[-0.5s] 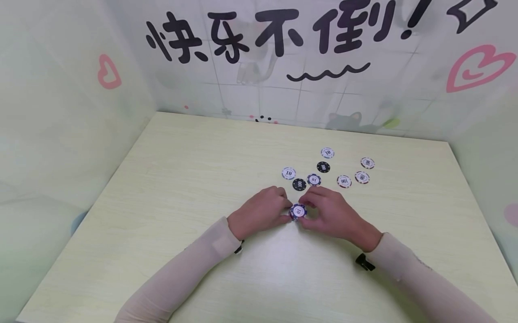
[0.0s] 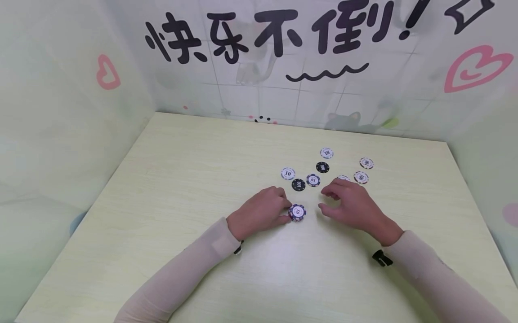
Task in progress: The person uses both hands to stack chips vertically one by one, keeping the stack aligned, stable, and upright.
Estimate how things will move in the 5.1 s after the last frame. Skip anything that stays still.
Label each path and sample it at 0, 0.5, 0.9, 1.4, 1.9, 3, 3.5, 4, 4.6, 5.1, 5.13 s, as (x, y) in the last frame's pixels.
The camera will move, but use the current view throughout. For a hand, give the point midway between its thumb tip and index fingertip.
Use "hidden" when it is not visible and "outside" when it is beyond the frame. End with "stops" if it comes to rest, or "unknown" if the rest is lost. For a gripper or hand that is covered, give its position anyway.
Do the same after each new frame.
red-and-white 100 poker chip: (343, 179) (343, 179) (343, 181) (342, 181) (342, 182) (322, 196) (311, 203) (301, 209) stops
right hand: (314, 201) (335, 188) (337, 185) (337, 184) (337, 185) (316, 199) (305, 205) (296, 211) (294, 212) (301, 205) (302, 205)

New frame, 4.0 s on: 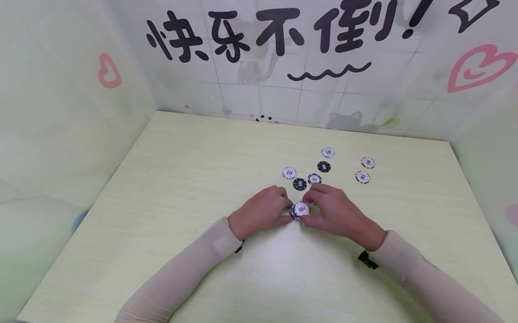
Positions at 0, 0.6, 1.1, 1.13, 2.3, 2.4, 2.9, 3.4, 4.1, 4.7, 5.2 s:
red-and-white 100 poker chip: (363, 178) (363, 178) (363, 178) (363, 178) (363, 178) (362, 177) (362, 176) (357, 180) (333, 190) (317, 197) (306, 205)
right hand: (297, 211) (295, 211) (302, 205) (304, 204) (354, 181) (355, 180) (357, 179) (350, 183) (328, 194) (311, 200) (301, 208)

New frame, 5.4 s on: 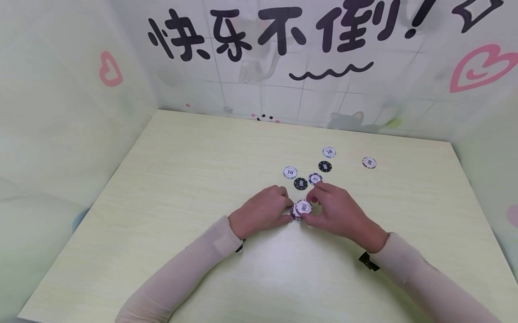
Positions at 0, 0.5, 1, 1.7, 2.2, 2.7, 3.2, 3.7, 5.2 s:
red-and-white 100 poker chip: (369, 162) (369, 162) (369, 162) (369, 162) (369, 162) (370, 162) (368, 163) (367, 168) (337, 186)
right hand: (299, 210) (296, 211) (298, 210) (335, 184) (358, 171) (364, 166) (363, 166) (361, 171) (332, 190)

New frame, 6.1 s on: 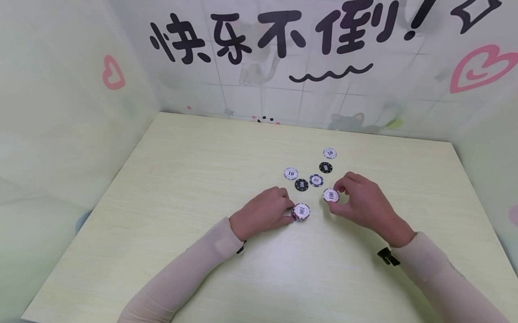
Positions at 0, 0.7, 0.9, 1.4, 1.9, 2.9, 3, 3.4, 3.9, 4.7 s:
red-and-white 100 poker chip: (331, 195) (313, 209) (308, 214) (300, 215) (299, 213) stops
left hand: (286, 214) (281, 220) (282, 221) (282, 220) (282, 219) (282, 182) (281, 178) (281, 174) (278, 176) (277, 181)
right hand: (326, 198) (308, 212) (304, 215) (295, 217) stops

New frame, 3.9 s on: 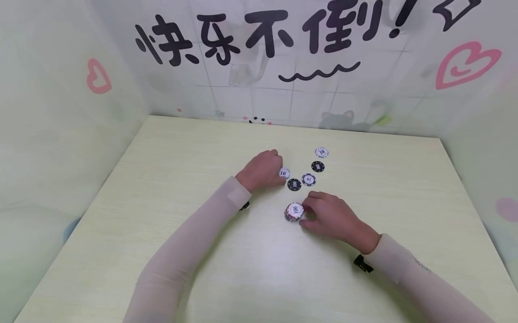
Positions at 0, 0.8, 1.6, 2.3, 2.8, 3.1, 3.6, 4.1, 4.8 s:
white 10 poker chip: (283, 173) (281, 179) (283, 188) (293, 200) (295, 207) stops
left hand: (272, 176) (271, 181) (274, 190) (283, 202) (286, 209) (287, 210) (282, 193) (284, 185) (284, 186)

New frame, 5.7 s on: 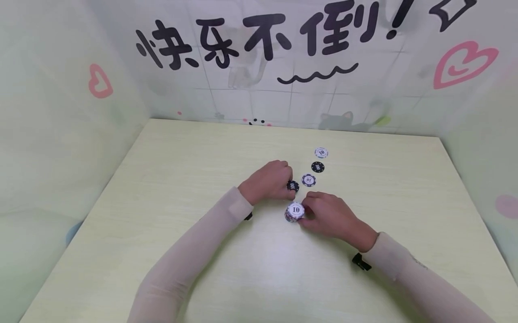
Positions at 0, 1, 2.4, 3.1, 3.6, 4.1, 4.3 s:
black poker chip: (293, 187) (296, 196) (296, 209) stops
left hand: (280, 190) (286, 199) (286, 211) (278, 215) stops
right hand: (294, 217) (296, 218) (295, 217) (309, 189) (306, 183) stops

